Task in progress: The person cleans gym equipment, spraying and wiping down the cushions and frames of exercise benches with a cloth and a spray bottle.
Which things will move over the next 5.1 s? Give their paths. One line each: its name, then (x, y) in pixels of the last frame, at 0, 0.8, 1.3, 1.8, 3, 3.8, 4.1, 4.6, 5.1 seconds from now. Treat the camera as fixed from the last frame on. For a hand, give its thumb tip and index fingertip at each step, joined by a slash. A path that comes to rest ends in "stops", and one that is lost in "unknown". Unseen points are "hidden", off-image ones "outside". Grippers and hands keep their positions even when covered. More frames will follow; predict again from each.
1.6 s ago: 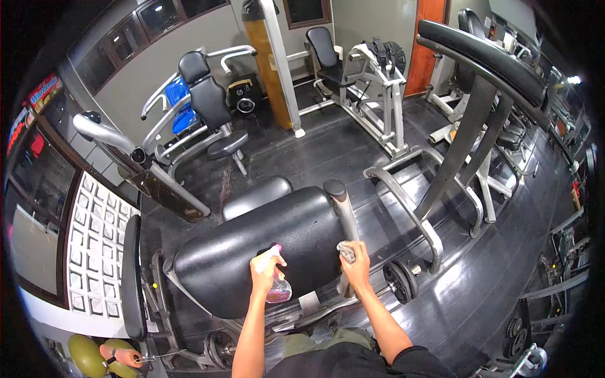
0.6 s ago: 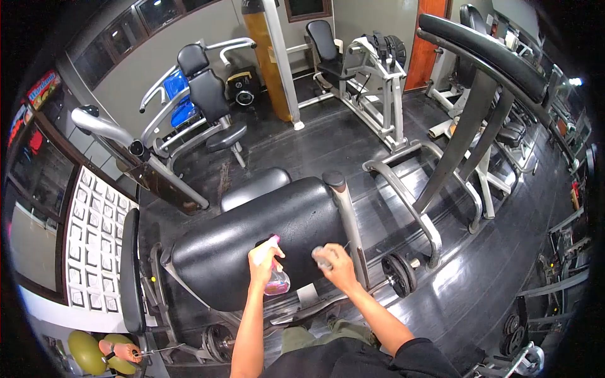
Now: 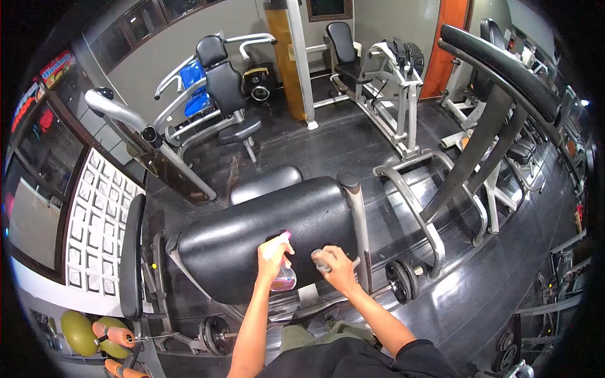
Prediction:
clear spray bottle with pink nozzle: (283, 270) (282, 270) (255, 290) (253, 290) (229, 301) (212, 297) stops
gray cleaning cloth: (321, 261) (319, 260) (305, 272) (297, 277) (279, 281) (265, 275) (284, 264) (266, 266) (253, 276)
left hand: (285, 242)/(291, 238) (285, 245)/(292, 242) (257, 270)/(263, 265) (257, 270)/(264, 268) (233, 281)/(240, 280) (217, 276)/(224, 279) stops
right hand: (323, 265)/(319, 253) (321, 266)/(313, 255) (307, 275)/(299, 268) (303, 283)/(288, 276) (284, 286)/(272, 276) (268, 281)/(263, 270) (282, 264)/(282, 254) (268, 269)/(263, 257) (258, 279)/(249, 268)

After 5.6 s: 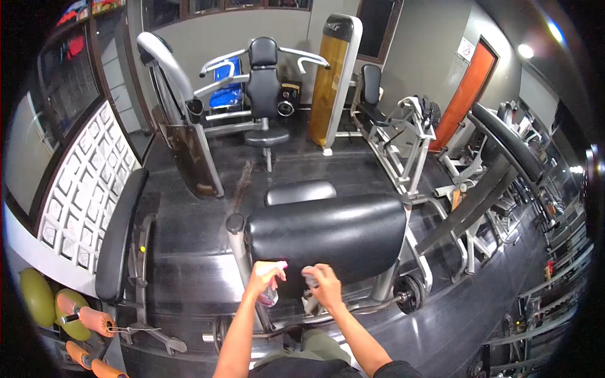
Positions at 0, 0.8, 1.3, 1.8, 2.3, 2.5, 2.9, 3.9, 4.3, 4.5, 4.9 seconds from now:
clear spray bottle with pink nozzle: (268, 289) (267, 297) (247, 306) (232, 293) (233, 300) (233, 302) (231, 304) (231, 309) stops
gray cleaning cloth: (311, 279) (302, 271) (300, 263) (295, 263) (278, 269) (265, 289) (252, 269) (265, 297) (257, 284) (257, 295) (282, 282)
left hand: (280, 268)/(287, 268) (269, 274)/(274, 275) (245, 283)/(252, 284) (239, 273)/(246, 272) (239, 278)/(246, 282) (238, 280)/(245, 284) (237, 282)/(245, 285) (239, 290)/(244, 296) (238, 291)/(245, 294) (239, 289)/(248, 290) (240, 292)/(248, 296)
right hand: (312, 283)/(307, 271) (301, 276)/(300, 264) (297, 267)/(296, 255) (293, 266)/(295, 253) (277, 272)/(275, 257) (270, 295)/(257, 280) (257, 274)/(247, 259) (272, 307)/(259, 292) (260, 292)/(252, 276) (265, 302)/(252, 289) (283, 286)/(279, 274)

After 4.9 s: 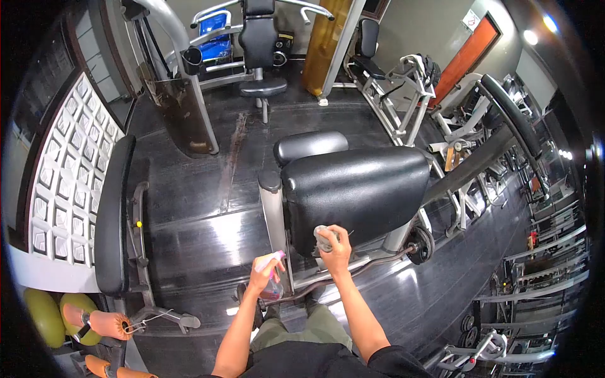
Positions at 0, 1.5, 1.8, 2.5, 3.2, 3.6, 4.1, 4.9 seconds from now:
clear spray bottle with pink nozzle: (271, 281) (313, 292) (320, 288) (328, 286) (326, 284) (331, 284) (331, 281) (337, 275)
gray cleaning cloth: (322, 240) (342, 238) (335, 254) (358, 239) (348, 253) (355, 241) (362, 241) (368, 244)
left hand: (276, 257)/(284, 260) (312, 269)/(316, 271) (316, 265)/(320, 264) (331, 260)/(332, 260) (328, 259)/(329, 256) (334, 259)/(335, 257) (335, 257)/(335, 253) (344, 251)/(343, 249)
right hand: (321, 244)/(320, 231) (339, 244)/(341, 233) (338, 257)/(333, 249) (358, 243)/(360, 234) (350, 257)/(348, 248) (355, 247)/(357, 237) (360, 247)/(364, 235) (366, 250)/(370, 239)

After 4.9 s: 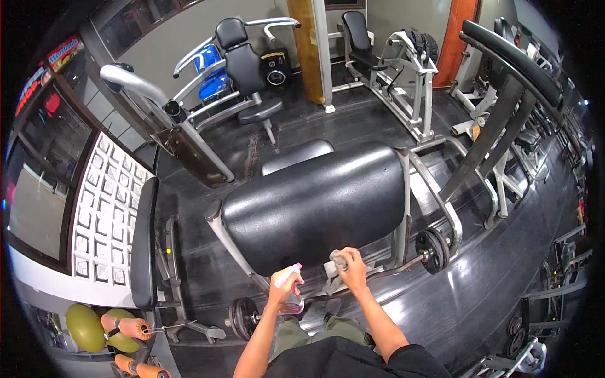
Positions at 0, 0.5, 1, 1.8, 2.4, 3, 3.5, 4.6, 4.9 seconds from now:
clear spray bottle with pink nozzle: (291, 295) (306, 283) (321, 269) (320, 257) (320, 257) (327, 257) (354, 250) (342, 265) (304, 284)
gray cleaning cloth: (338, 262) (346, 260) (380, 235) (346, 255) (366, 247) (383, 238) (391, 241) (371, 250) (334, 266)
left hand: (297, 271)/(302, 268) (317, 261)/(319, 267) (335, 244)/(337, 251) (333, 236)/(337, 238) (333, 235)/(335, 236) (337, 237)/(340, 236) (372, 233)/(371, 238) (359, 250)/(358, 255) (311, 264)/(315, 265)
right hand: (339, 267)/(338, 256) (344, 264)/(348, 252) (374, 237)/(383, 227) (345, 262)/(348, 248) (361, 250)/(369, 240) (377, 236)/(387, 230) (388, 237)/(394, 235) (383, 239)/(381, 236) (341, 262)/(337, 257)

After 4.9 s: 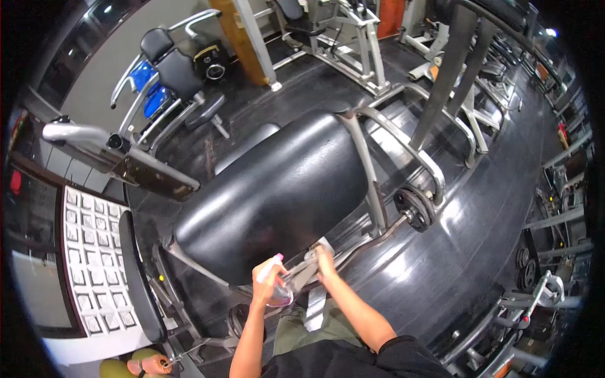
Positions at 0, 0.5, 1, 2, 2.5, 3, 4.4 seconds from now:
clear spray bottle with pink nozzle: (278, 286) (250, 314) (229, 326) (216, 325) (225, 324) (250, 319) (256, 323)
gray cleaning cloth: (311, 253) (276, 281) (277, 279) (222, 277) (272, 311) (290, 315) (264, 299)
left hand: (279, 263)/(284, 263) (244, 292)/(251, 288) (225, 309)/(232, 308) (214, 311)/(220, 309) (226, 310)/(230, 311) (249, 307)/(248, 313) (252, 311)/(253, 307)
right hand: (317, 247)/(312, 242) (286, 266)/(282, 264) (290, 261)/(283, 260) (232, 268)/(224, 266) (275, 295)/(270, 293) (286, 309)/(289, 300) (261, 301)/(261, 293)

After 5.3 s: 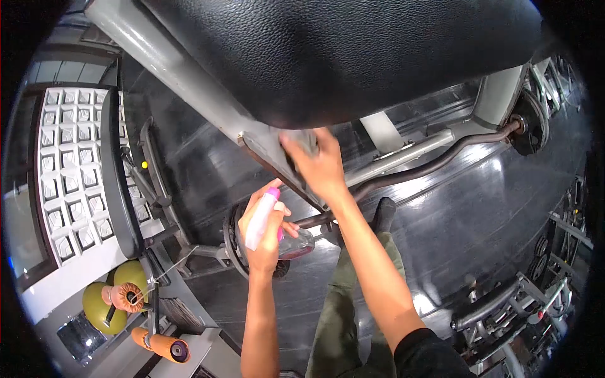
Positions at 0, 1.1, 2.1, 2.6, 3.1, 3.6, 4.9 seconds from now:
clear spray bottle with pink nozzle: (282, 233) (287, 238) (284, 239) (289, 239) (300, 243) (304, 249) (175, 373)
gray cleaning cloth: (301, 146) (312, 155) (326, 181) (325, 195) (319, 179) (339, 220) (268, 372)
left hand: (277, 206)/(280, 187) (279, 209)/(280, 188) (278, 210)/(282, 189) (277, 210)/(278, 190) (285, 215)/(294, 209) (291, 214)/(280, 191) (157, 361)/(163, 361)
right hand: (285, 142)/(290, 122) (305, 151)/(308, 140) (323, 171)/(327, 167) (324, 185)/(331, 176) (322, 176)/(325, 174) (334, 219)/(336, 203) (252, 371)/(254, 348)

